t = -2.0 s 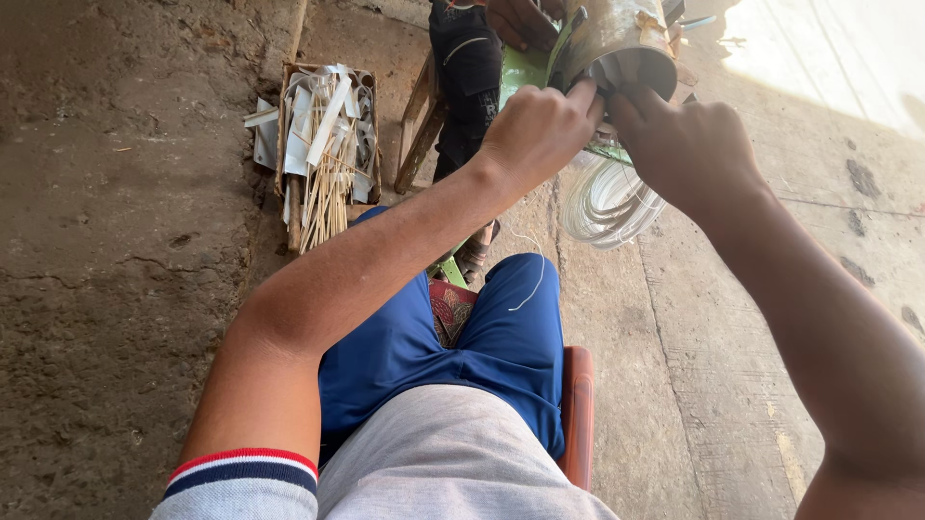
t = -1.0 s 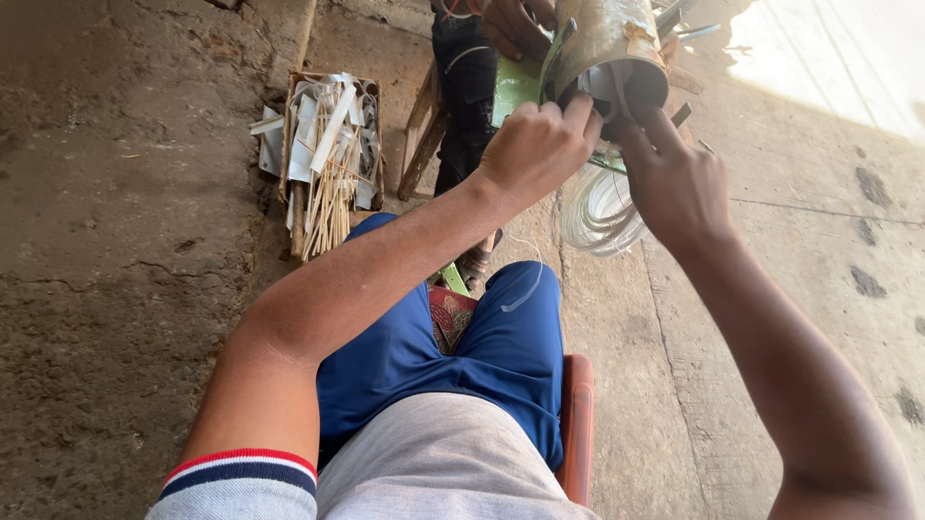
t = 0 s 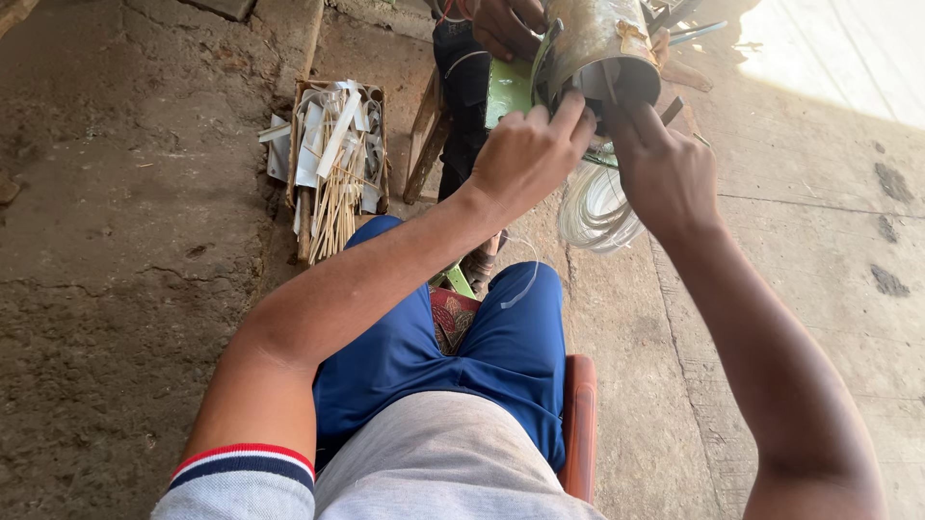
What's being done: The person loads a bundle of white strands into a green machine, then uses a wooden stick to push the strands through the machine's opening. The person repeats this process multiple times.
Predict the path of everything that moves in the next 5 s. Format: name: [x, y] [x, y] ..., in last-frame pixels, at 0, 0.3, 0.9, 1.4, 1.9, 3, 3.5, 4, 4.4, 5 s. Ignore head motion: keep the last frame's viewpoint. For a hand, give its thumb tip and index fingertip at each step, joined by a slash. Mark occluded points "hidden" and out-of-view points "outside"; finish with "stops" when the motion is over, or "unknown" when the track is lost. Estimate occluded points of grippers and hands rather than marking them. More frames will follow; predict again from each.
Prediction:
metal cylinder (motor stator): [603, 55] [603, 55] [603, 55] [603, 55] [603, 55] [603, 55] [589, 57] [648, 62] [659, 63] [659, 63]
left hand: [565, 128]/[572, 110] [570, 123]/[566, 108] [558, 110]/[557, 101] [542, 119]/[548, 105] [537, 125]/[534, 106] [548, 126]/[532, 119] [497, 51]/[483, 63] [587, 44]/[580, 30] [552, 109]/[579, 57] [542, 86]/[540, 87]
right hand: [619, 130]/[616, 105] [618, 129]/[614, 118] [623, 120]/[615, 111] [605, 128]/[598, 108] [596, 132]/[590, 122] [592, 172]/[604, 144] [580, 265]/[585, 260] [620, 171]/[630, 157] [596, 141]/[606, 118] [576, 129]/[607, 111]

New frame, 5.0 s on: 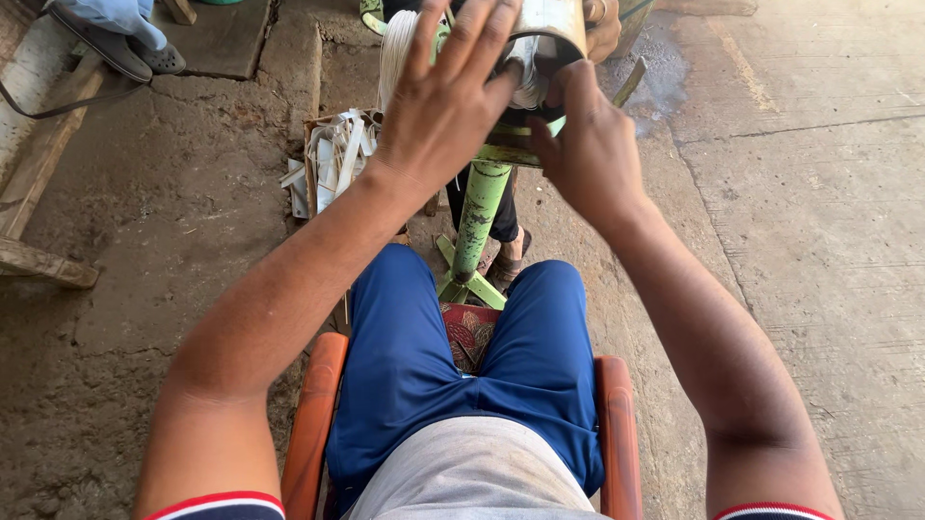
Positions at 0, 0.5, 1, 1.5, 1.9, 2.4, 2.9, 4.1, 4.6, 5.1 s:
wooden stick: hidden hidden hidden hidden hidden hidden hidden [436, 391] [740, 411] [761, 386]
left hand: [490, 80]/[488, 81] [509, 99]/[502, 80] [518, 97]/[509, 79] [510, 143]/[520, 109] [518, 143]/[519, 124] [250, 259]/[239, 245] [349, 286]/[340, 278] [536, 459]/[535, 459] [474, 391]/[492, 358] [541, 328]/[525, 280]
right hand: [533, 119]/[559, 93] [532, 113]/[552, 94] [523, 118]/[551, 80] [520, 167]/[538, 121] [517, 174]/[538, 126] [590, 306]/[607, 274] [613, 337]/[634, 327] [399, 402]/[390, 366] outside outside

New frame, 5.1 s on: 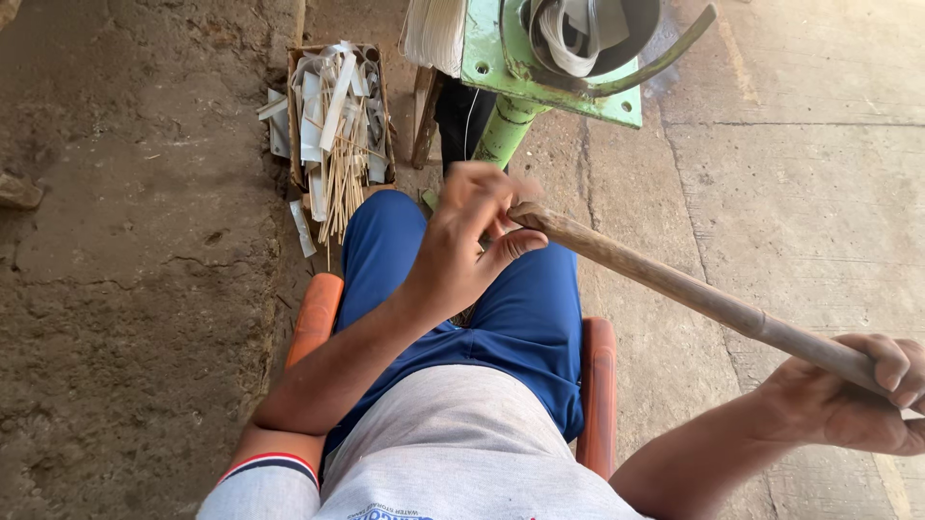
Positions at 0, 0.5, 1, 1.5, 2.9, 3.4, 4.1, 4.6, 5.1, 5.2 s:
wooden stick: [730, 311] [744, 321] [743, 315] [754, 320] [807, 172] [797, 68] [802, 105] [794, 24] [789, 207] [789, 217]
left hand: [545, 242]/[535, 192] [552, 259]/[546, 227] [554, 267]/[549, 243] [543, 255]/[556, 246] [592, 55]/[575, 40] [594, 57]/[577, 38] [589, 56]/[578, 35] [606, 58]/[587, 43] [599, 63]/[582, 49] [596, 64]/[580, 42]
right hand: outside/[918, 411] outside outside outside [813, 126]/[772, 94] outside/[739, 4] outside/[732, 28] outside [719, 85]/[715, 115] [734, 100]/[725, 126]

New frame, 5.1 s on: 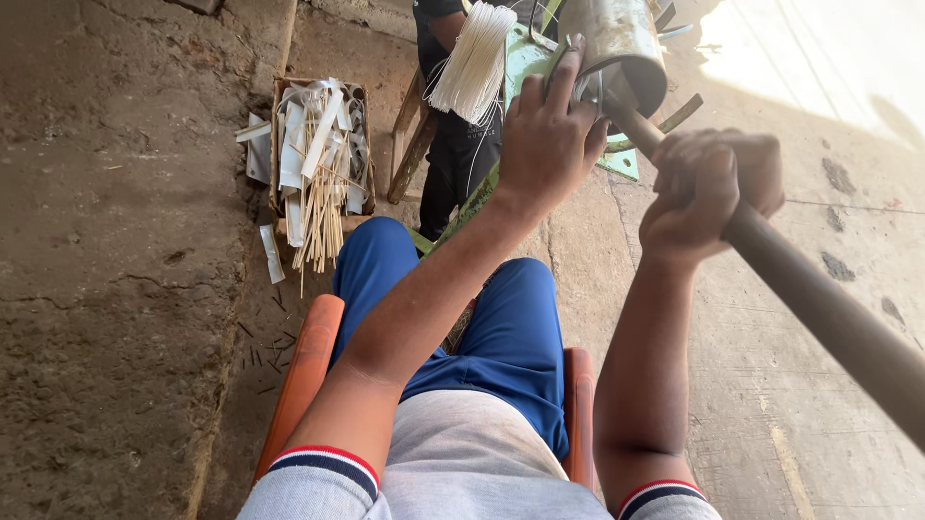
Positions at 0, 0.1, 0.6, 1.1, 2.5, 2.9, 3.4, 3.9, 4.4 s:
wooden stick: [766, 253] [764, 261] [763, 218] [779, 161] [769, 171] [767, 280] [776, 287] [767, 147] [754, 107]
left hand: [597, 122]/[584, 108] [594, 122]/[582, 102] [595, 126]/[584, 114] [601, 127]/[588, 113] [597, 131]/[594, 118] [598, 130]/[586, 124] [589, 140]/[593, 121] stops
right hand: [715, 151]/[708, 175] [725, 164]/[714, 184] [699, 80]/[679, 100] [695, 67]/[678, 92] [728, 103]/[713, 126] [727, 194]/[714, 210] [755, 206]/[738, 214] [776, 81]/[753, 117] [721, 39]/[695, 70]

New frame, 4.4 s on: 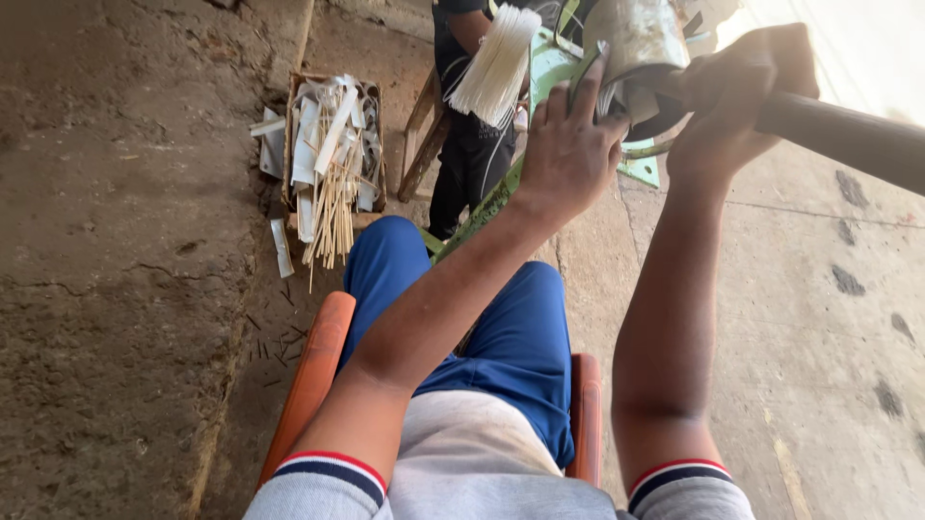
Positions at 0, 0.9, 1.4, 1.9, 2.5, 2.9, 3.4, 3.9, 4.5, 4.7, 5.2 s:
wooden stick: [792, 118] [802, 209] [803, 152] [789, 154] [812, 111] [796, 173] [799, 239] [820, 355] [813, 367] [833, 381] [864, 339]
metal cylinder (motor stator): [636, 61] [636, 61] [636, 61] [636, 61] [636, 61] [636, 61] [636, 61] [630, 73] [608, 91] [630, 105] [630, 105]
left hand: [614, 148]/[618, 121] [618, 144]/[632, 111] [617, 145]/[624, 117] [614, 145]/[620, 117] [615, 142]/[619, 115] [614, 143]/[622, 118] [612, 145]/[626, 125] [590, 31]/[587, 27] [536, 92]/[505, 104] [536, 100]/[505, 107] [571, 147]/[585, 128]
right hand: [760, 47]/[731, 79] [811, 136]/[782, 159] [808, 86]/[784, 116] [855, 110]/[831, 137] [777, 36]/[750, 71] [757, 69]/[729, 100] [779, 163]/[761, 184] [857, 337]/[824, 329] [856, 357]/[813, 347] outside/[878, 424] outside/[915, 513]

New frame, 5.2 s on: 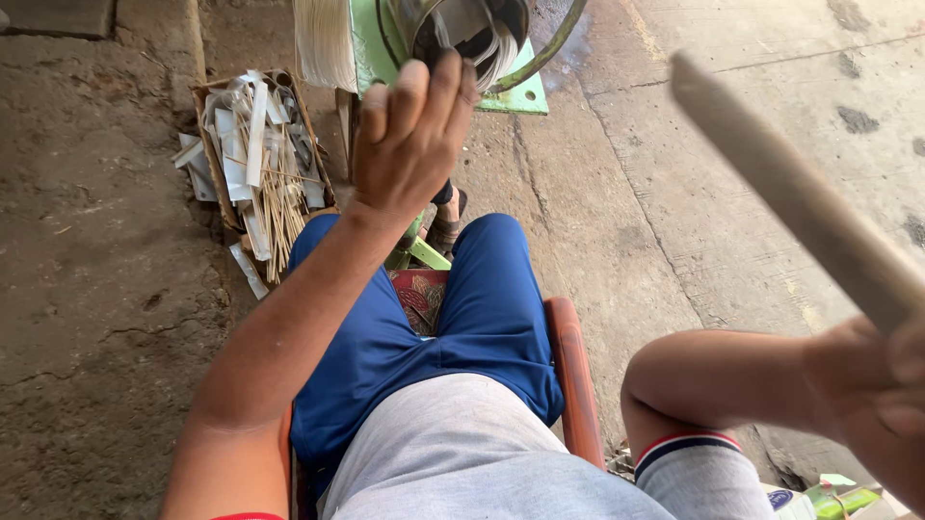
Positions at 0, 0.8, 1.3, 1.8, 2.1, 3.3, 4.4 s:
wooden stick: [817, 209] [668, 153] [680, 108] [675, 81] [672, 67] [673, 78] [682, 47]
left hand: [449, 85]/[452, 59] [469, 96]/[458, 66] [466, 96]/[452, 77] [467, 88]/[452, 68] [468, 78]/[450, 63] [483, 83]/[456, 69] [493, 94]/[469, 72]
right hand: outside/[894, 394] [800, 184]/[714, 183] outside/[536, 49] unknown

